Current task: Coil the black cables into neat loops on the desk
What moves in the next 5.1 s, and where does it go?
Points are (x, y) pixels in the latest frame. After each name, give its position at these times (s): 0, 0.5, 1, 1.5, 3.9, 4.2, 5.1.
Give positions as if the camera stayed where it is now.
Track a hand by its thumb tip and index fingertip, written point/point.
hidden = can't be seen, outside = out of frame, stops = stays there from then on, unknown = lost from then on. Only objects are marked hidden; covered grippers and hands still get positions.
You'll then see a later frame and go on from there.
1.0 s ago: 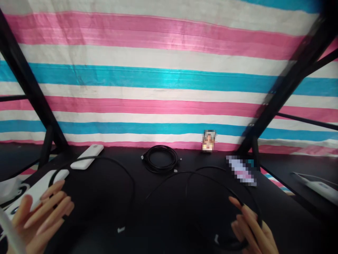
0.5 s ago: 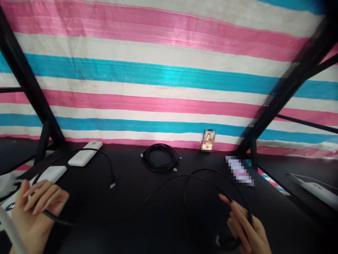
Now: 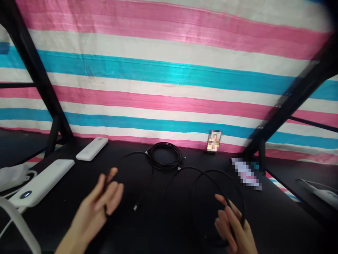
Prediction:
black cable with silver plugs: (182, 194) (185, 191) (187, 187) (184, 191) (180, 183) (198, 196) (196, 192)
left hand: (106, 181)/(109, 174) (156, 222)/(163, 205) (140, 193)/(142, 179) (148, 216)/(157, 188) unknown
right hand: (224, 206)/(213, 197) (202, 199)/(195, 193) (207, 203)/(194, 196) (193, 202)/(185, 194) (253, 200)/(237, 187) (214, 201)/(194, 179) (203, 220)/(191, 194)

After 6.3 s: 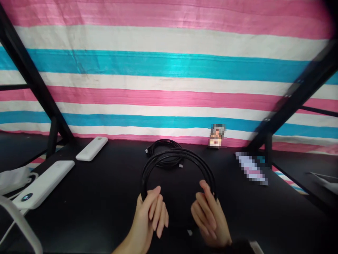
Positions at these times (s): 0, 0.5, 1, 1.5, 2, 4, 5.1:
black cable with silver plugs: (178, 183) (170, 204) (183, 210) (185, 194) (168, 188) (170, 196) (165, 150)
left hand: (157, 184)/(148, 213) (148, 178)/(151, 190) (181, 199)/(172, 213) (155, 182)/(153, 178) (148, 179)/(147, 191) (148, 191)/(145, 210) (152, 150)/(148, 145)
right hand: (207, 188)/(195, 186) (201, 197)/(193, 198) (210, 201)/(204, 206) (237, 207)/(218, 213) (212, 197)/(201, 201) (191, 197)/(184, 217) (177, 150)/(181, 146)

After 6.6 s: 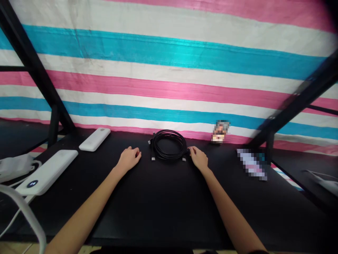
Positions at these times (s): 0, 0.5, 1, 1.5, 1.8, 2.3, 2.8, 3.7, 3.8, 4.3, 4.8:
black cable with silver plugs: (170, 143) (170, 143) (170, 143) (170, 143) (170, 143) (169, 144) (132, 142) (115, 139) (115, 138) (104, 124) (113, 132)
thick coil of black cable: (168, 147) (168, 147) (168, 147) (168, 147) (168, 147) (168, 147) (135, 145) (126, 143) stops
left hand: (140, 153)/(139, 157) (141, 152)/(139, 157) (141, 153)/(139, 157) (146, 151)/(145, 157) (162, 166)/(159, 171) (185, 157)/(177, 152) (144, 155)/(138, 154) (129, 143)/(128, 143) (127, 140)/(126, 139) (118, 122)/(119, 124) (118, 124)/(120, 123)
right hand: (191, 148)/(187, 149) (192, 148)/(188, 148) (192, 148)/(188, 148) (193, 146)/(190, 146) (195, 146)/(193, 144) (191, 146)/(187, 141) (190, 147)/(185, 147) (184, 152)/(179, 152) stops

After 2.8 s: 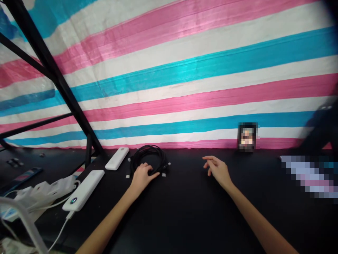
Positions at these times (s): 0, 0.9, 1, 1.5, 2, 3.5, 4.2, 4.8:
black cable with silver plugs: (147, 159) (132, 157) (132, 157) (121, 146) (130, 152) (193, 201) (195, 200) (196, 193)
thick coil of black cable: (149, 162) (141, 161) stops
left hand: (158, 172)/(153, 171) (143, 161)/(144, 161) (141, 158)/(141, 157) (131, 143)/(133, 144) (132, 145)/(134, 143) (167, 179)/(171, 177) (152, 188)/(157, 192) (169, 195)/(168, 194)
right hand: (207, 161)/(203, 160) (202, 166)/(196, 166) (203, 166)/(197, 167) (202, 167)/(197, 168) (202, 167)/(196, 168) (208, 166)/(201, 162) (229, 160)/(223, 165) (186, 179)/(194, 184)

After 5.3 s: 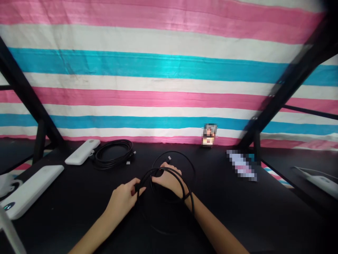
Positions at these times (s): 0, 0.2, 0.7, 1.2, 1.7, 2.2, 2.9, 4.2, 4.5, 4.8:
black cable with silver plugs: (168, 189) (163, 186) (140, 175) (142, 171) (143, 167) (145, 167) (161, 157) (151, 164) (155, 164) (151, 164)
left hand: (143, 187)/(141, 186) (127, 181)/(127, 173) (70, 193)/(66, 184) (87, 194)/(82, 191) (90, 194)/(86, 192) (115, 203)/(106, 211) (138, 180)/(131, 169) (143, 168)/(136, 192) (148, 166)/(144, 184) (142, 156)/(133, 143)
right hand: (153, 176)/(160, 169) (160, 176)/(164, 170) (182, 154)/(182, 150) (184, 154)/(185, 148) (178, 161)/(176, 157) (187, 140)/(172, 143) (173, 145)/(167, 145) (163, 154)/(166, 144) (165, 155)/(169, 153) (168, 154)/(170, 166)

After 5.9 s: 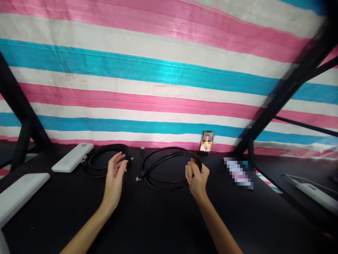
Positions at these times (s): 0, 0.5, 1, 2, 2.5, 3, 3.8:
black cable with silver plugs: (170, 167) (164, 170) (158, 189) (154, 192) (148, 189) (153, 187) (152, 188)
left hand: (124, 160)/(121, 153) (139, 166)/(145, 163) (150, 179)/(152, 178) (145, 173)/(135, 186) (139, 172)/(124, 188) (141, 180)/(129, 196) (140, 173)/(127, 192)
right hand: (190, 159)/(192, 174) (178, 157)/(184, 171) (162, 169)/(170, 179) (162, 170)/(161, 166) (157, 173)/(156, 169) (166, 170)/(175, 185) (164, 164)/(161, 162)

